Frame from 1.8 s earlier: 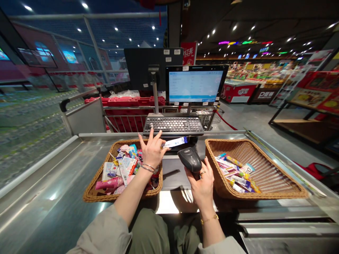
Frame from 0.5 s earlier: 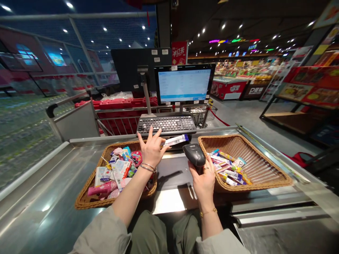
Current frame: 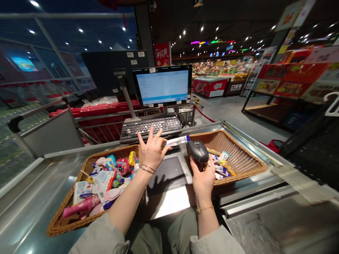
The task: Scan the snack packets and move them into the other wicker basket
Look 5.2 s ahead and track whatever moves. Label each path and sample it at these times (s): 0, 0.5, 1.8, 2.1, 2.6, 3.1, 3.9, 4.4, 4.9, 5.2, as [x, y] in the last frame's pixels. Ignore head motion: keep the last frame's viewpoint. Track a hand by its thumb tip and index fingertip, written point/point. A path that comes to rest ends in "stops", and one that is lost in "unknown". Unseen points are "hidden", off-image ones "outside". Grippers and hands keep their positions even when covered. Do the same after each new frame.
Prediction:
black handheld barcode scanner: [198, 152] hidden [185, 150] [159, 157] [138, 170] [133, 173] [132, 170] [136, 171] [140, 168] [144, 165]
white and purple stick packet: [177, 141] [194, 141] [204, 161] stops
white and purple stick packet: [101, 193] [101, 193] [101, 193] [101, 193] [101, 193] [101, 193] [101, 193] [96, 191] [87, 180] [109, 163]
left hand: [169, 146]/[167, 143] [186, 142]/[186, 140] [154, 160]/[152, 150] [130, 167]/[128, 157] [103, 181]/[103, 168] [93, 192]/[100, 180] [96, 193]/[98, 187] [92, 191]/[91, 187] [80, 181]/[76, 177] [100, 168]/[98, 165]

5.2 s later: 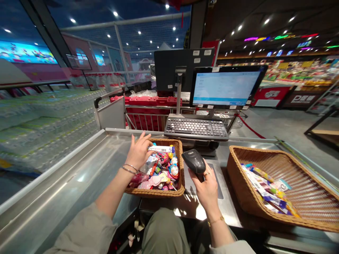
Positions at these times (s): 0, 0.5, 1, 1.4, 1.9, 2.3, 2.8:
black handheld barcode scanner: [194, 162] [200, 162] [202, 162] [202, 162] [202, 162] [203, 162] [207, 162]
white and purple stick packet: [160, 149] [184, 146] [188, 145] [189, 145] [189, 145] [190, 145] [193, 144]
left hand: [153, 151]/[152, 147] [174, 148]/[173, 147] [178, 148]/[178, 146] [178, 147]/[179, 146] [178, 147]/[179, 146] [179, 147]/[179, 146] [182, 147]/[182, 146]
right hand: [191, 171]/[194, 163] [197, 171]/[199, 165] [198, 171]/[201, 166] [198, 172]/[201, 166] [198, 171]/[201, 166] [199, 171]/[202, 166] [204, 171]/[207, 165]

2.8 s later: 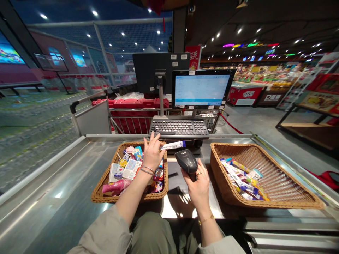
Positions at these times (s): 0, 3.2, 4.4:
black handheld barcode scanner: [186, 162] [199, 160] [174, 166]
white and purple stick packet: [173, 145] [231, 168] [231, 168]
left hand: [164, 149]/[164, 148] [159, 159]/[160, 150] [137, 179]/[143, 161]
right hand: [184, 170]/[187, 164] [195, 169]/[200, 163] [172, 175]/[174, 170]

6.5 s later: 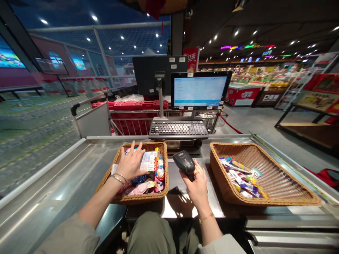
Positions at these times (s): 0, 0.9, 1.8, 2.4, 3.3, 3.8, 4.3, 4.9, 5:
black handheld barcode scanner: [184, 162] [180, 165] [180, 164] [182, 164] [198, 160] [208, 160] [221, 161] [244, 164] [248, 165]
flat white packet with orange edge: [147, 162] [162, 155] [162, 155] [164, 155] [172, 154] [178, 153] [188, 152] [199, 151] [202, 152]
left hand: [147, 170]/[145, 151] [160, 163]/[160, 145] [159, 162]/[161, 145] [161, 163]/[162, 144] [172, 163]/[171, 143] [181, 163]/[179, 141] unknown
right hand: [182, 172]/[184, 166] [181, 175]/[183, 167] [182, 175]/[183, 167] [184, 174]/[184, 167] [196, 171]/[201, 165] [205, 169]/[210, 164] [215, 168]/[224, 165] [235, 168]/[245, 171] [238, 168]/[245, 173]

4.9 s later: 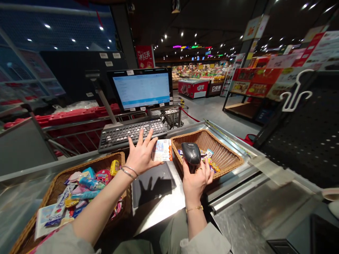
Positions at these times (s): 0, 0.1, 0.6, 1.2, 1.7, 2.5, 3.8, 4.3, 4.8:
black handheld barcode scanner: [191, 154] [194, 153] [205, 155] [181, 156] [149, 167] [131, 180] [133, 178] stops
flat white packet with orange edge: [163, 150] [166, 150] [188, 140] [193, 149] stops
light blue candy tube: [93, 183] [93, 183] [93, 183] [93, 183] [93, 183] [93, 183] [97, 193] [106, 179] [112, 173]
left hand: [163, 161]/[158, 138] [166, 160]/[162, 138] [182, 146]/[186, 131] [148, 168]/[142, 150] [115, 182]/[107, 165] [89, 201]/[91, 180] [83, 200]/[82, 195] [93, 188]/[91, 186] [101, 183]/[98, 180]
right hand: [184, 161]/[194, 160] [187, 160]/[195, 161] [196, 160]/[202, 162] [174, 165]/[185, 160] [145, 178]/[153, 171] [129, 192]/[134, 184] [131, 190]/[136, 182] stops

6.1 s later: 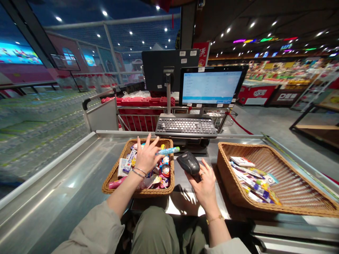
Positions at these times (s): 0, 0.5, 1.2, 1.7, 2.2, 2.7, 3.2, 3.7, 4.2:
black handheld barcode scanner: [189, 164] [189, 164] [197, 161] [208, 160] [223, 161] [238, 163] [252, 167] [278, 178] [299, 187]
light blue candy tube: [169, 151] [170, 150] [175, 150] [184, 149] [195, 149] [207, 149] [218, 150] [233, 152] [260, 172]
left hand: [163, 155]/[161, 152] [164, 155]/[162, 152] [168, 154]/[165, 151] [177, 154]/[175, 150] [188, 152]/[185, 147] [199, 152]/[197, 147] [212, 152]/[210, 146] [224, 152]/[225, 146] [245, 156]/[255, 142]
right hand: [187, 173]/[190, 168] [188, 173]/[190, 168] [195, 171]/[198, 166] [205, 170]/[208, 166] [219, 168]/[224, 164] [230, 170]/[239, 168] [242, 172]/[259, 171] [262, 177]/[274, 183] [281, 186]/[286, 191]

